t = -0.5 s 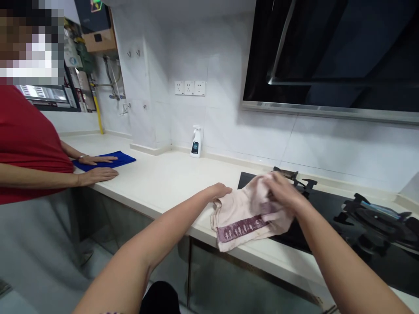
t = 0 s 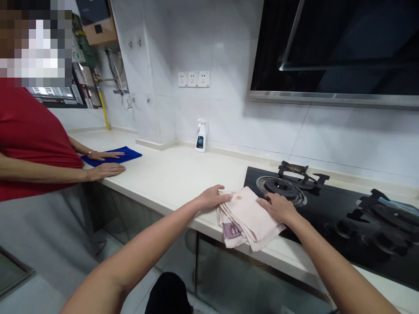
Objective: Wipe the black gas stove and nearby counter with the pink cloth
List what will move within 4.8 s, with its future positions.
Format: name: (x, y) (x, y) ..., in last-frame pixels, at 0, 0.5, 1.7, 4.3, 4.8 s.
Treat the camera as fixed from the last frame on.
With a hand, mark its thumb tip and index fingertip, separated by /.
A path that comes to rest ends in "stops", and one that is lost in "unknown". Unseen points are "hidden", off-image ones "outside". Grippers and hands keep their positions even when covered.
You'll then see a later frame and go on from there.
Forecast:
pink cloth with purple stripe: (251, 218) hidden (216, 216) (309, 222) (296, 199)
left hand: (231, 197)/(225, 191) (224, 200)/(224, 197) (203, 190)/(208, 192) (253, 211)/(253, 206) (268, 217)/(265, 206)

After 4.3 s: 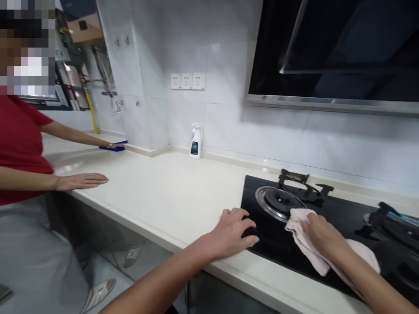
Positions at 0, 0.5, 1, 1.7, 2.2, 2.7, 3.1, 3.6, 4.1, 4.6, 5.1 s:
pink cloth with purple stripe: (316, 242) (300, 214) (288, 193) (289, 204) (291, 207) (292, 209) (294, 212) (273, 190) (293, 198) (273, 204) (279, 215)
left hand: (255, 237)/(254, 228) (270, 241)/(267, 226) (271, 242)/(266, 227) (269, 243)/(266, 227) (269, 245)/(266, 227) (270, 245)/(268, 228) (268, 243)/(267, 227) (265, 238)/(267, 226) (266, 236)/(268, 226) (264, 234)/(267, 225) (262, 224)/(264, 219)

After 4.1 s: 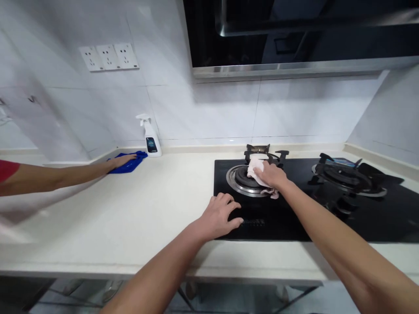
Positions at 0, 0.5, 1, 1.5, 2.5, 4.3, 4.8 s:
pink cloth with purple stripe: (260, 174) (243, 187) (250, 196) (232, 179) (272, 216) (287, 200) hidden
left hand: (242, 222)/(242, 211) (240, 221)/(241, 210) (236, 213)/(237, 206) (231, 209)/(232, 203) (223, 202)/(224, 201) (224, 202)/(225, 203) (226, 204)/(227, 205)
right hand: (255, 169)/(262, 167) (237, 187)/(241, 180) (246, 190)/(245, 183) (230, 166)/(232, 160) (264, 204)/(263, 201) (278, 204)/(274, 192) unknown

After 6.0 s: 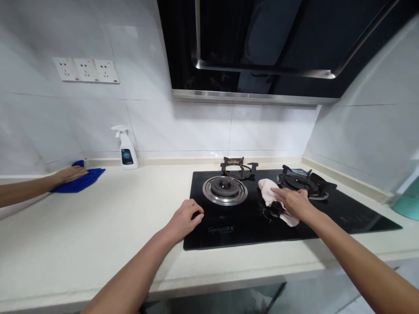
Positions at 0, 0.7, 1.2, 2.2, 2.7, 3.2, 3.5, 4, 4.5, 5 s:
pink cloth with purple stripe: (276, 199) (282, 200) (270, 187) (252, 205) (277, 211) (302, 218) (317, 221) (223, 237) (228, 251) (329, 233)
left hand: (202, 215)/(204, 216) (202, 216)/(204, 216) (202, 216)/(204, 216) (202, 215)/(204, 214) (202, 214)/(204, 213) (203, 214)/(205, 212) (203, 214)/(205, 213) (204, 213)/(204, 215) (229, 252)/(231, 230) (242, 265)/(241, 248)
right hand: (280, 196)/(272, 191) (293, 215)/(279, 198) (275, 197)/(265, 187) (251, 220)/(246, 211) unknown

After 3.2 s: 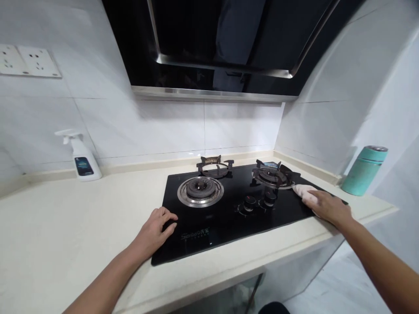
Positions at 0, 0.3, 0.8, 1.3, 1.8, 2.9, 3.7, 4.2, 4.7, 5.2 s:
pink cloth with purple stripe: (271, 209) (284, 210) (195, 245) (198, 261) (293, 219) (186, 245) (196, 275) (292, 231) (262, 231) (231, 232)
left hand: (175, 223)/(177, 221) (174, 224)/(177, 222) (174, 222)/(176, 224) (198, 261)/(201, 236) (213, 272)/(213, 253) (139, 260)/(148, 244) (142, 261)/(152, 251) (145, 258)/(154, 253) (151, 258)/(158, 256) (154, 265)/(159, 263)

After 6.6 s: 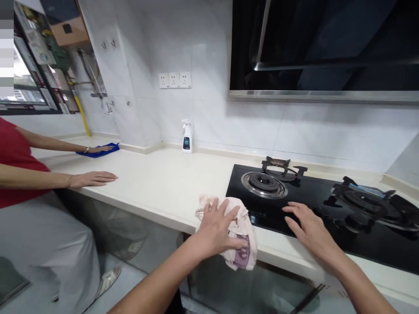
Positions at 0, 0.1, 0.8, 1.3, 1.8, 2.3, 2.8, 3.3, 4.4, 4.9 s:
pink cloth with purple stripe: (230, 229) (230, 230) (177, 219) (199, 226) (253, 192) (238, 220) (174, 212) (194, 224) (187, 189) (222, 173)
left hand: (247, 252)/(240, 211) (258, 261)/(249, 216) (186, 233)/(186, 206) (201, 229)/(200, 219) (265, 204)/(263, 189) (237, 231)/(247, 224) (173, 211)/(179, 203) (200, 234)/(199, 220) (187, 192)/(192, 181) (225, 173)/(222, 168)
right hand: (285, 219)/(280, 213) (289, 225)/(285, 219) (289, 235)/(285, 223) (289, 234)/(285, 223) (288, 229)/(283, 221) (288, 231)/(284, 222) (289, 232)/(284, 222) (290, 235)/(286, 224) unknown

